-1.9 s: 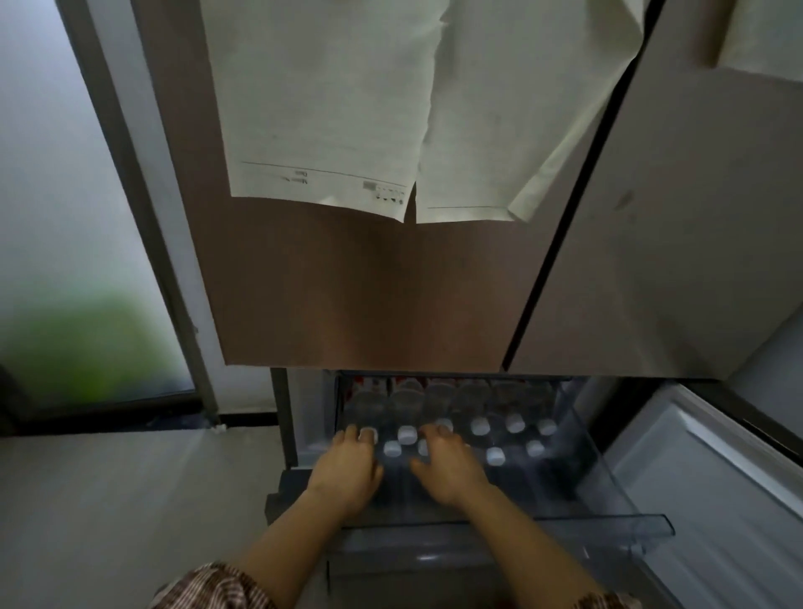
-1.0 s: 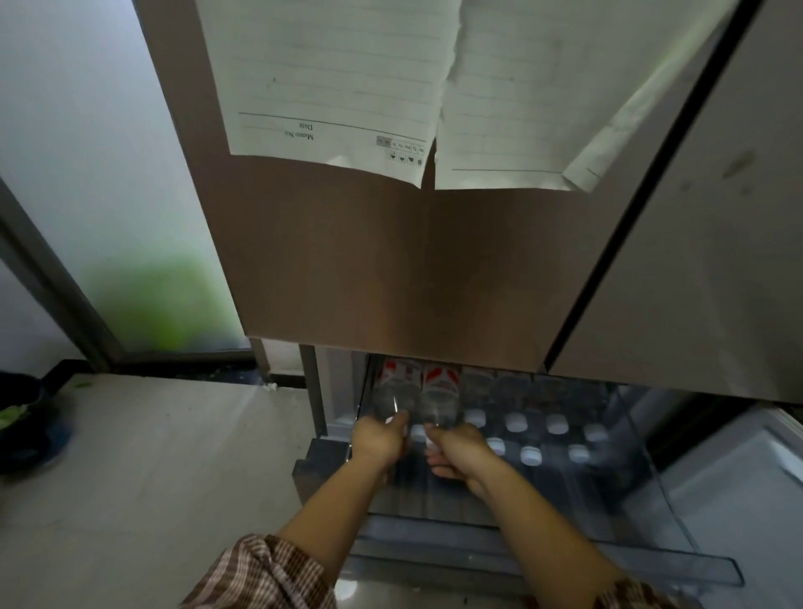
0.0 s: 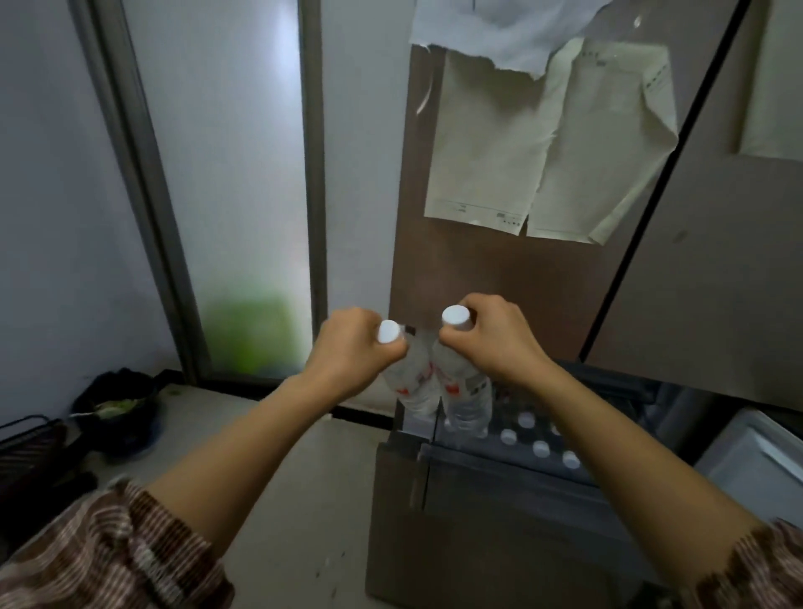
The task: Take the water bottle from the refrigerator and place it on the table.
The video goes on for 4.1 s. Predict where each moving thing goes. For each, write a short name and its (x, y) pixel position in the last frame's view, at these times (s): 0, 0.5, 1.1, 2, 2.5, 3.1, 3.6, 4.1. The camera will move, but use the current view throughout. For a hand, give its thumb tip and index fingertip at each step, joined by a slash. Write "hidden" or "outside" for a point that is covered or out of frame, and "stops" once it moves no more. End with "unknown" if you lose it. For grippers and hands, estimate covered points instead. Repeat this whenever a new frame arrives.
clear water bottle with red label: (412, 374) outside hidden hidden hidden hidden hidden hidden
clear water bottle with red label: (463, 374) outside hidden hidden hidden hidden hidden hidden
left hand: (404, 336)/(379, 351) outside unknown
right hand: (442, 330)/(451, 326) (66, 509)/(84, 496) outside unknown

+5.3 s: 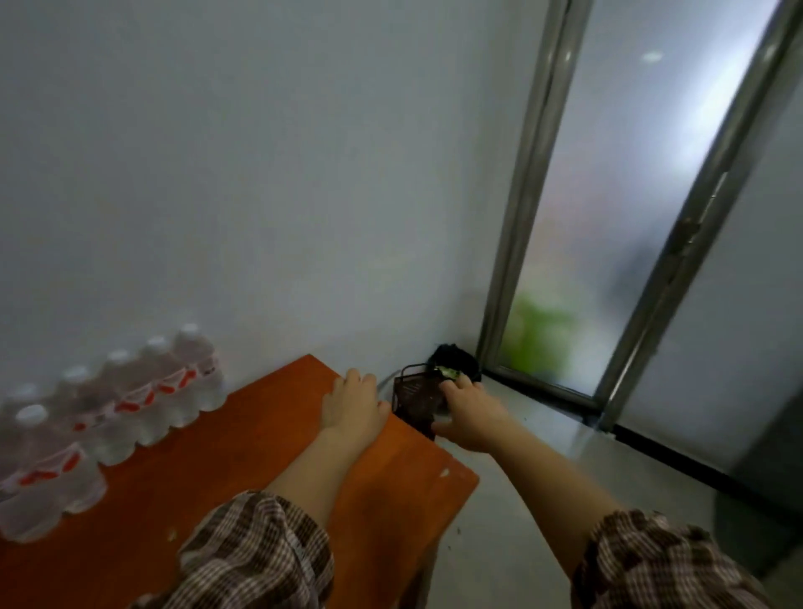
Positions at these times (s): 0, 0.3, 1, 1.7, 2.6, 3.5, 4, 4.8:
clear water bottle with red label: hidden hidden hidden outside outside outside (712, 512) (335, 453)
clear water bottle with red label: hidden hidden hidden outside outside outside outside (421, 405)
left hand: (385, 392)/(373, 376) (618, 436)/(594, 411) outside outside outside outside (783, 469)/(794, 475) (358, 393)/(353, 410)
right hand: (431, 422)/(443, 384) (674, 469)/(687, 432) outside outside outside outside outside (391, 385)/(411, 374)

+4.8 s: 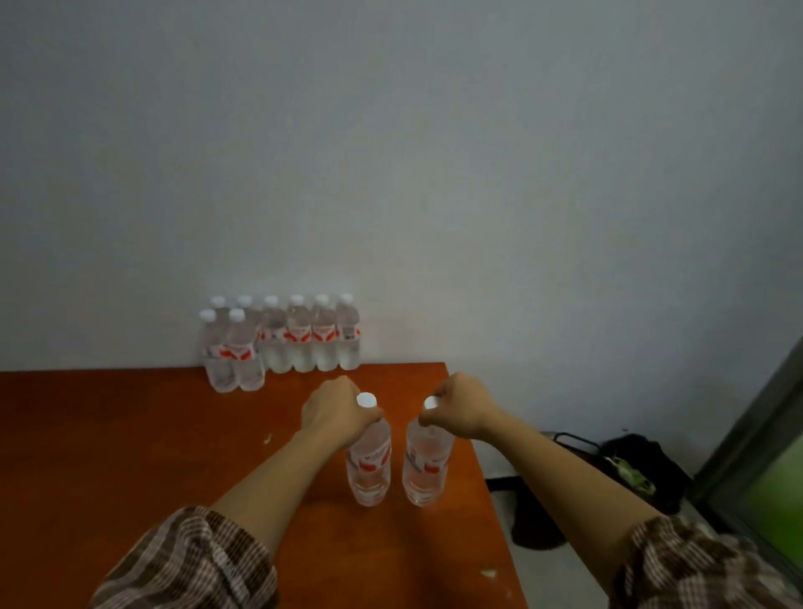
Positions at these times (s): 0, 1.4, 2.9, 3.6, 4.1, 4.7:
clear water bottle with red label: (369, 453) (274, 356) (284, 353) stops
clear water bottle with red label: (427, 456) (290, 342) (298, 349) stops
left hand: (381, 405)/(357, 417) (275, 310)/(269, 317) (287, 309)/(290, 301) (557, 545)/(556, 509) unknown
right hand: (417, 417)/(439, 418) (289, 321)/(292, 309) (312, 323)/(323, 309) outside/(647, 591) unknown

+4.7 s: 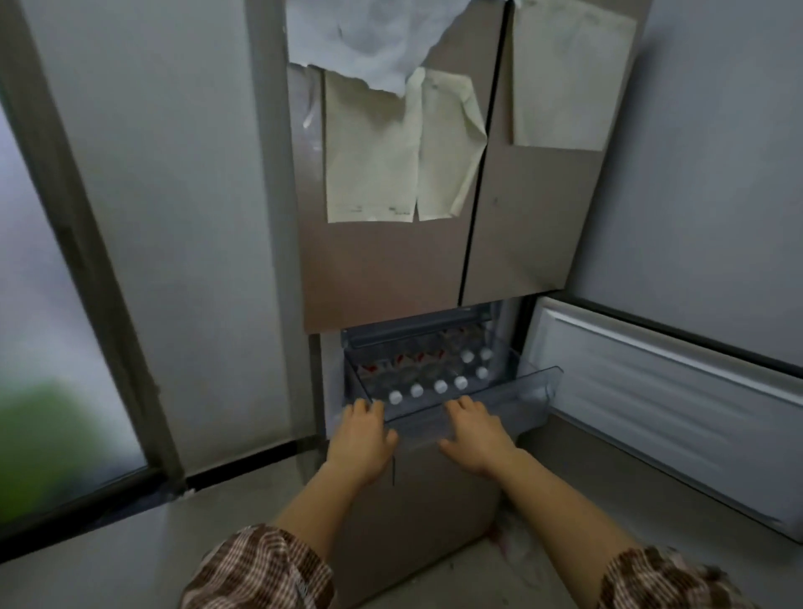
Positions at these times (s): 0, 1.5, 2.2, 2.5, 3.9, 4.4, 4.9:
clear water bottle with red label: (455, 342) (459, 333) (430, 345) (377, 416) hidden hidden hidden
clear water bottle with red label: (476, 339) (480, 335) (470, 349) (433, 398) hidden hidden hidden
left hand: (392, 425)/(381, 404) (453, 346)/(458, 350) (398, 352)/(399, 372) (324, 398)/(311, 446) unknown
right hand: (437, 435)/(446, 402) (473, 356)/(472, 359) (469, 332)/(484, 339) (418, 354)/(432, 358) unknown

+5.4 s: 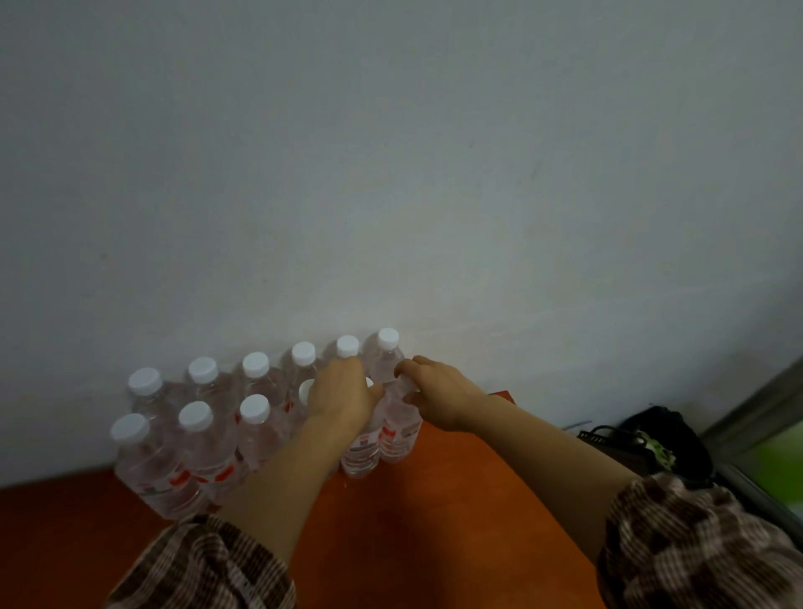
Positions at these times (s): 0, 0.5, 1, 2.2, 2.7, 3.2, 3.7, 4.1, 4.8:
left hand: (378, 379)/(364, 381) (366, 387)/(364, 392) (405, 393)/(408, 366) unknown
right hand: (407, 394)/(397, 370) (405, 388)/(406, 359) (455, 428)/(459, 378) unknown

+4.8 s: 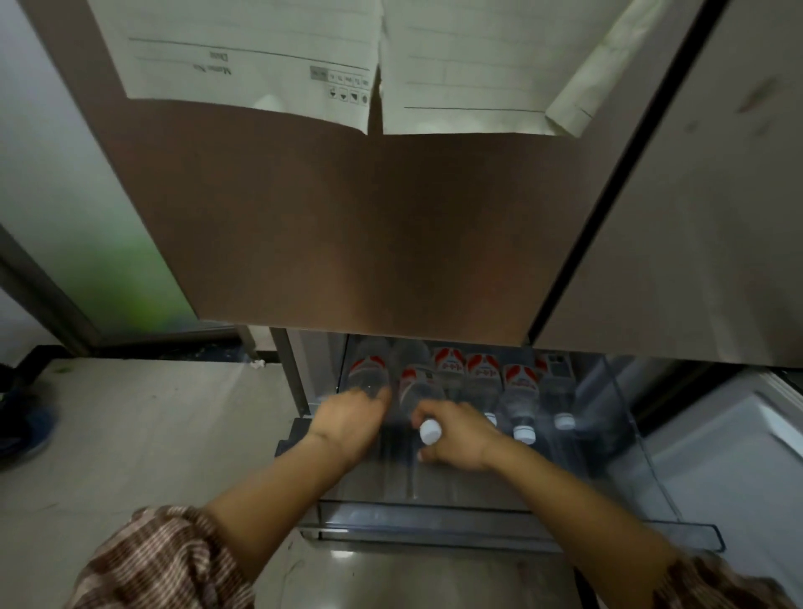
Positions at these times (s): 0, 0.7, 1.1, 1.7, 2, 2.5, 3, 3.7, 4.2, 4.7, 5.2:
clear water bottle with red label: (368, 374) (337, 435) outside hidden hidden hidden hidden hidden hidden hidden hidden
clear water bottle with red label: (419, 389) (409, 441) (48, 597) hidden hidden hidden hidden hidden hidden hidden hidden
left hand: (367, 406)/(378, 386) (334, 395)/(306, 387) outside unknown
right hand: (418, 454)/(416, 431) (377, 397)/(388, 381) outside unknown

